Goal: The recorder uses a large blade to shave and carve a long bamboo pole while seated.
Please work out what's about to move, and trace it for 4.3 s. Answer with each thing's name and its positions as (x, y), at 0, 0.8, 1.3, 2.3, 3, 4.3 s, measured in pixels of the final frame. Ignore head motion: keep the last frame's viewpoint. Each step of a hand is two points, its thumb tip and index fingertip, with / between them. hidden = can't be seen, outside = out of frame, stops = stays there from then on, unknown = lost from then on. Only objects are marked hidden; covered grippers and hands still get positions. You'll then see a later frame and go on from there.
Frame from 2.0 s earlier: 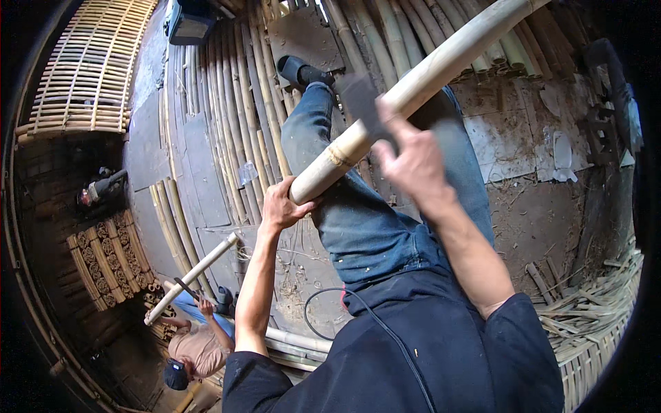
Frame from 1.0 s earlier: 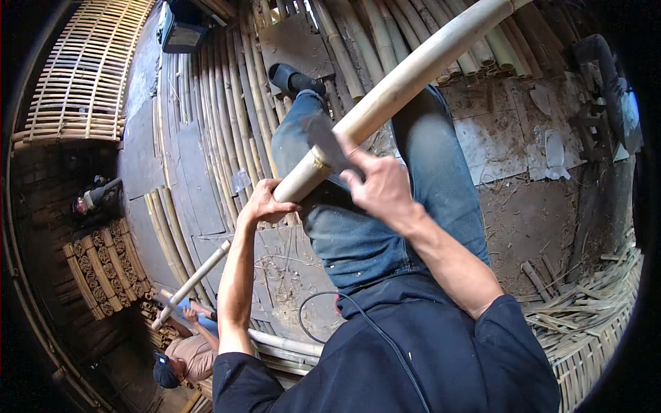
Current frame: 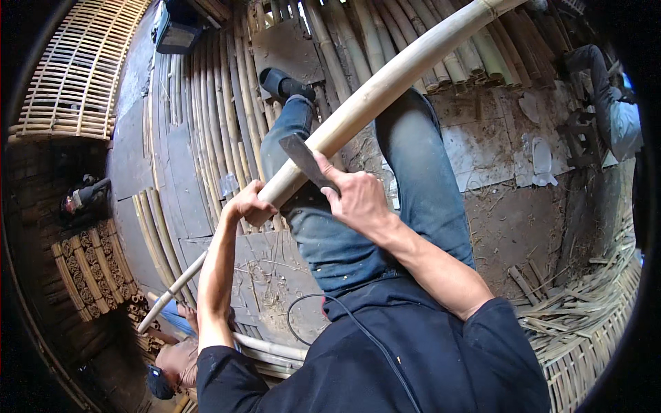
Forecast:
large dark machete: (308, 165) (345, 176) (450, 138) (379, 139) (353, 122) (371, 114)
pale tan bamboo pole: (372, 98) (367, 55) (343, 57) (406, 105) (409, 99) (412, 94)
left hand: (277, 209)/(274, 196) (275, 202)/(273, 195) (267, 209)/(266, 198) (280, 215)/(273, 180) (288, 209)/(282, 176) (293, 210)/(288, 184)
right hand: (330, 188)/(321, 145) (381, 237)/(388, 208) (441, 237)/(456, 210) (414, 208)/(430, 200) (364, 160)/(373, 104) (363, 153)/(375, 102)

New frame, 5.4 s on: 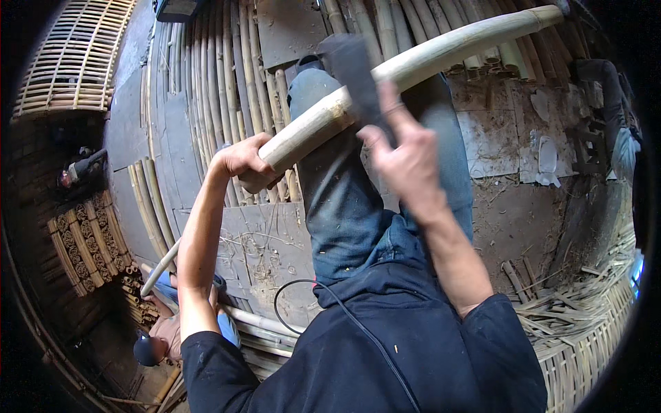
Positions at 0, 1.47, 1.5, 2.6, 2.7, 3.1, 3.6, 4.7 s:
large dark machete: (362, 91) (490, 118) (493, 117) (501, 115) (489, 110) (479, 113) (484, 128) (455, 120)
pale tan bamboo pole: (403, 72) outside outside outside outside outside hidden hidden
greenish bamboo pole: (332, 11) (332, 11) (332, 11) (339, 11) (325, 3) (322, 9) (415, 85) (419, 116)
left hand: (273, 177)/(283, 160) outside/(468, 7) outside/(473, 8) (360, 75)/(357, 80) (349, 69)/(349, 72) (298, 104)/(300, 102) (251, 237)/(269, 214) (264, 182)/(245, 167)
right hand: (361, 135)/(381, 76) (482, 126)/(505, 115) (483, 127)/(506, 116) (485, 133)/(511, 127) (480, 128)/(506, 121) (472, 131)/(491, 111) (466, 143)/(506, 106) (435, 139)/(469, 96)

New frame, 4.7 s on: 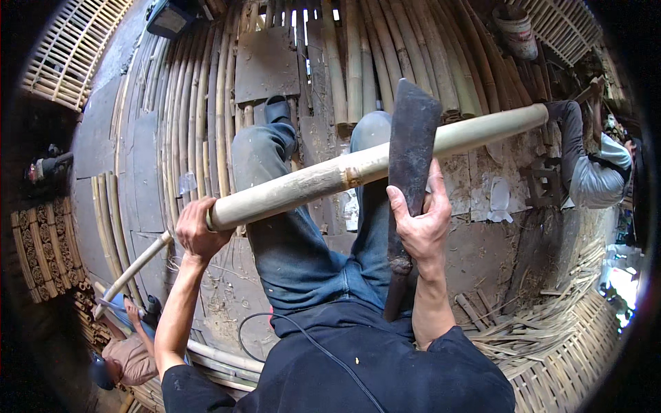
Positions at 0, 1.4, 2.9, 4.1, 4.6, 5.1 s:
large dark machete: (409, 170) (369, 159) (365, 148) (365, 134) (293, 177) (311, 167)
greenish bamboo pole: (377, 163) (391, 149) (390, 142) (352, 127) (335, 140) (333, 141)
left hand: (229, 215)/(214, 198) (247, 234)/(237, 211) (244, 230)/(241, 204) (227, 234)/(231, 214) stops
right hand: (391, 187)/(424, 150) (372, 185)/(387, 141) (367, 187)/(385, 143) (366, 179)/(383, 138) (319, 209)/(322, 165) (331, 203)/(337, 159)

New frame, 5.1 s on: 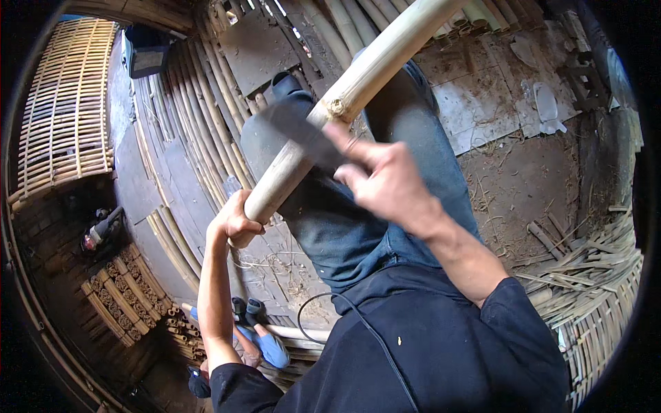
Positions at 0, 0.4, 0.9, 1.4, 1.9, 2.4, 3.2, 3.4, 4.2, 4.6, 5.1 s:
large dark machete: (310, 139) (300, 151) (351, 106) (368, 80) (387, 67) (351, 85) (336, 89) (313, 104) (311, 124) (304, 137) (341, 93)
greenish bamboo pole: (349, 95) (351, 94) (366, 66) (362, 71) (358, 75) (359, 74) (360, 74) (352, 80) (365, 74) (356, 72) (364, 55)
left hand: (262, 230)/(262, 207) (259, 225)/(257, 198) (249, 205)/(232, 183) (249, 203)/(237, 181) (249, 204)/(237, 180) (252, 198)/(237, 179) (254, 198)/(237, 180) (253, 197)/(235, 179) (247, 200)/(242, 176) (244, 200)/(241, 174) (238, 202)/(236, 183)
right hand: (348, 170)/(335, 121) (340, 180)/(320, 132) (374, 137)/(388, 125) (365, 110)/(373, 47) (376, 100)/(382, 37) (358, 121)/(354, 59) (348, 130)/(341, 71) (338, 143)/(321, 86) (337, 142)/(324, 86) (331, 150)/(314, 94) (355, 123)/(349, 61)

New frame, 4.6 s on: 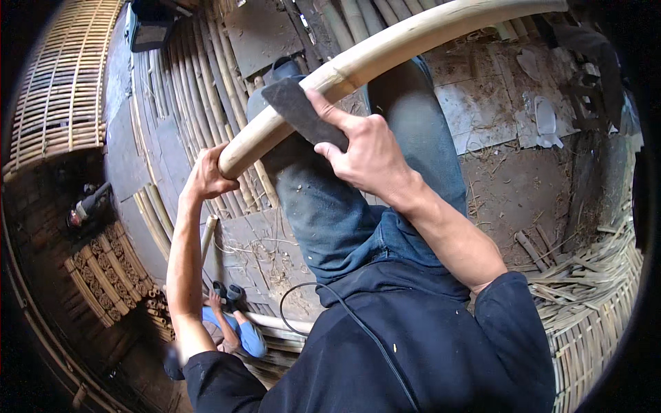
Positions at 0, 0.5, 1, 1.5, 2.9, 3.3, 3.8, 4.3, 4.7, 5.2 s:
large dark machete: (306, 118) (348, 77) (391, 53) (332, 98) (301, 128) (304, 120) (302, 115) (299, 129) (404, 55) (394, 55)
greenish bamboo pole: (364, 62) (372, 46) (362, 50) (371, 35) (376, 55) (376, 50) (374, 55) (387, 59) (399, 72) (376, 55)
left hand: (236, 180)/(235, 153) (230, 182)/(229, 162) (231, 180)/(230, 161) (240, 174)/(231, 146) (243, 189)/(242, 156) (242, 187)/(247, 154) (239, 191)/(248, 153) (237, 162)/(226, 134) (235, 189)/(232, 161) (234, 186)/(231, 165)
right hand: (331, 135)/(321, 75) (360, 109)/(361, 46) (374, 89)/(385, 28) (344, 127)/(343, 66) (328, 142)/(314, 83) (328, 139)/(316, 80) (330, 139)/(315, 81) (320, 160)/(303, 107) (388, 91)/(408, 33) (379, 91)/(392, 31)

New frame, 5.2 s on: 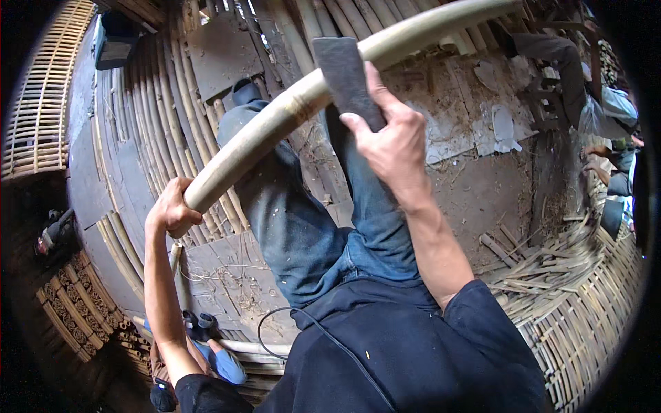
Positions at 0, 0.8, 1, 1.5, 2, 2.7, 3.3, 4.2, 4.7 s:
large dark machete: (349, 87) (283, 126) (303, 101) (285, 104) (267, 158) (388, 96) (279, 134) (351, 95) (322, 105)
greenish bamboo pole: (330, 83) (337, 90) (358, 84) (319, 82) (340, 98) (349, 87) (328, 79) (359, 76) (349, 72)
left hand: (198, 222)/(193, 200) (185, 192)/(179, 174) (176, 195)/(171, 176) (193, 223)/(188, 199) (213, 221)/(205, 197) (209, 216)/(204, 195) (202, 217)/(205, 194) (206, 192)/(200, 164) (205, 201)/(198, 173)
right hand: (335, 122)/(348, 63) (299, 158)/(298, 105) (316, 135)/(319, 82) (305, 144)/(307, 91) (292, 178)/(276, 126) (378, 110)/(392, 65) (300, 162)/(294, 108) (348, 120)/(363, 73) (331, 129)/(340, 75)

